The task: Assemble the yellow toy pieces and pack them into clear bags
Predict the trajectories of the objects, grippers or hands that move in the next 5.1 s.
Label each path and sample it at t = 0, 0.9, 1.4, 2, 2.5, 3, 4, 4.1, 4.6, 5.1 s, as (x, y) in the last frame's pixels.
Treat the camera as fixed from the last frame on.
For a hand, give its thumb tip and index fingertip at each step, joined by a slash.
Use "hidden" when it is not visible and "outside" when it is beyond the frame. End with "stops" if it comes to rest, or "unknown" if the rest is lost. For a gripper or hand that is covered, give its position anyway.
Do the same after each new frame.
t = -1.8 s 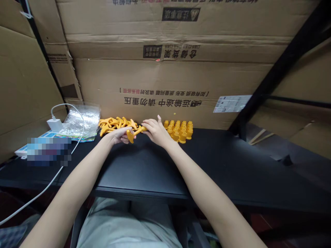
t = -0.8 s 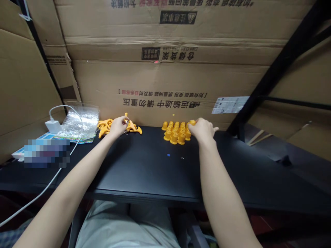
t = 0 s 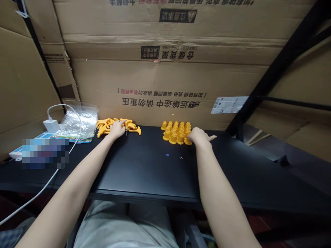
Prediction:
yellow T-shaped corkscrew handle: (123, 123) hidden hidden hidden (130, 130) stops
yellow plastic corkscrew sleeve: (167, 136) (165, 136) (156, 136) (154, 136) (151, 135) (149, 133) (145, 132) stops
left hand: (123, 127)/(126, 121) (122, 125)/(128, 122) (126, 126)/(127, 125) (120, 125)/(123, 121) (128, 133)/(129, 129) (126, 136)/(128, 132) (128, 135)/(131, 130) (129, 135)/(131, 130) (130, 134)/(130, 129) (132, 133)/(130, 130)
right hand: (191, 136)/(191, 134) (166, 133)/(163, 132) (156, 133)/(155, 129) (151, 138)/(153, 136) (153, 138)/(151, 135) (150, 136)/(148, 132) (147, 127)/(150, 135) (148, 124)/(150, 135) (146, 131)/(147, 129) (146, 133)/(145, 128)

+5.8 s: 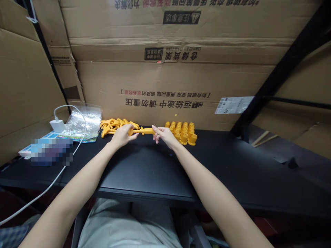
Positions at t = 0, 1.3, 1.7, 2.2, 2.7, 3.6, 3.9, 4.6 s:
yellow T-shaped corkscrew handle: (133, 132) (134, 132) (135, 129) (158, 127) (161, 127) stops
yellow plastic corkscrew sleeve: (148, 131) (148, 131) (149, 129) (159, 132) (165, 132) stops
yellow plastic corkscrew sleeve: hidden hidden hidden hidden hidden (166, 141) (158, 138) (155, 136)
left hand: (137, 134)/(134, 130) (137, 134)/(135, 130) (137, 134)/(136, 124) (136, 136)/(138, 130) (135, 138)/(138, 135) (136, 136)/(138, 135) (139, 135)/(144, 131) unknown
right hand: (151, 126)/(152, 134) (151, 128)/(148, 131) (151, 127)/(151, 128) (161, 135)/(155, 132) (164, 135)/(160, 133) (164, 138)/(163, 135) (155, 138)/(157, 135) (151, 138)/(154, 137)

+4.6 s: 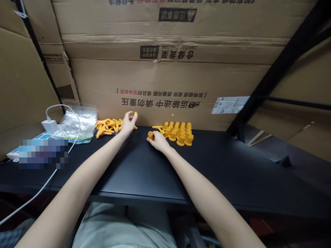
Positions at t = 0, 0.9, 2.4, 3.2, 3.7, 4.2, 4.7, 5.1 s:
yellow T-shaped corkscrew handle: hidden (120, 124) (132, 130) stops
yellow plastic corkscrew sleeve: (151, 136) (142, 137) (144, 131) stops
right hand: (148, 139)/(150, 138) (142, 140)/(140, 135) (147, 130)/(148, 130) (150, 127)/(149, 134) (150, 125)/(147, 133) (149, 131)/(148, 126) (148, 129)/(147, 131) (147, 132)/(148, 129)

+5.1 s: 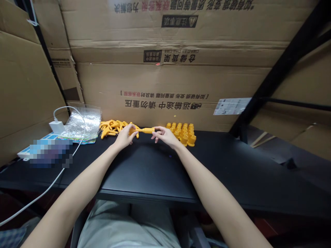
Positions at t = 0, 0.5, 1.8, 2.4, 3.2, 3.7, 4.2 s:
yellow T-shaped corkscrew handle: (137, 130) (137, 131) (137, 132) (137, 131) (138, 132) (138, 131) (153, 127)
yellow plastic corkscrew sleeve: (148, 130) (148, 132) (149, 132) (149, 132) (151, 134) (148, 132) (159, 132)
right hand: (151, 133)/(151, 130) (152, 130)/(153, 134) (150, 132)/(151, 132) (152, 125)/(154, 136) (154, 129)/(156, 138) (152, 129)/(149, 132) (160, 137)/(159, 132)

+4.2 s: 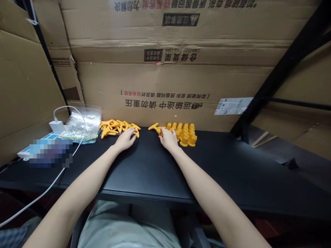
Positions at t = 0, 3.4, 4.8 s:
left hand: (136, 135)/(138, 134) (71, 135)/(57, 125) (123, 120)/(118, 117)
right hand: (160, 136)/(159, 131) (164, 129)/(165, 126) (166, 137)/(168, 135)

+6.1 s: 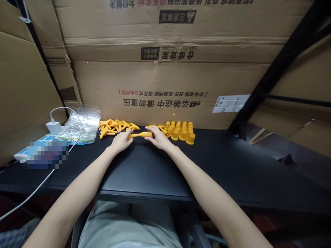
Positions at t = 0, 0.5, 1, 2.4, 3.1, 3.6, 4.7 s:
yellow T-shaped corkscrew handle: (132, 136) (131, 135) (131, 134) (130, 133) (145, 115) (146, 126) (147, 124)
yellow plastic corkscrew sleeve: (147, 134) (147, 134) (147, 133) (145, 130) (158, 121) (153, 132) (152, 132)
left hand: (132, 139)/(134, 134) (131, 137)/(133, 135) (132, 137)/(134, 134) (135, 135)/(131, 133) (133, 130)/(128, 117) (133, 131)/(131, 123) (134, 134)/(134, 127)
right hand: (146, 137)/(144, 129) (151, 123)/(150, 139) (151, 123)/(152, 140) (148, 134)/(146, 126) (156, 123)/(159, 120) (153, 137)/(150, 130) (181, 128)/(184, 122)

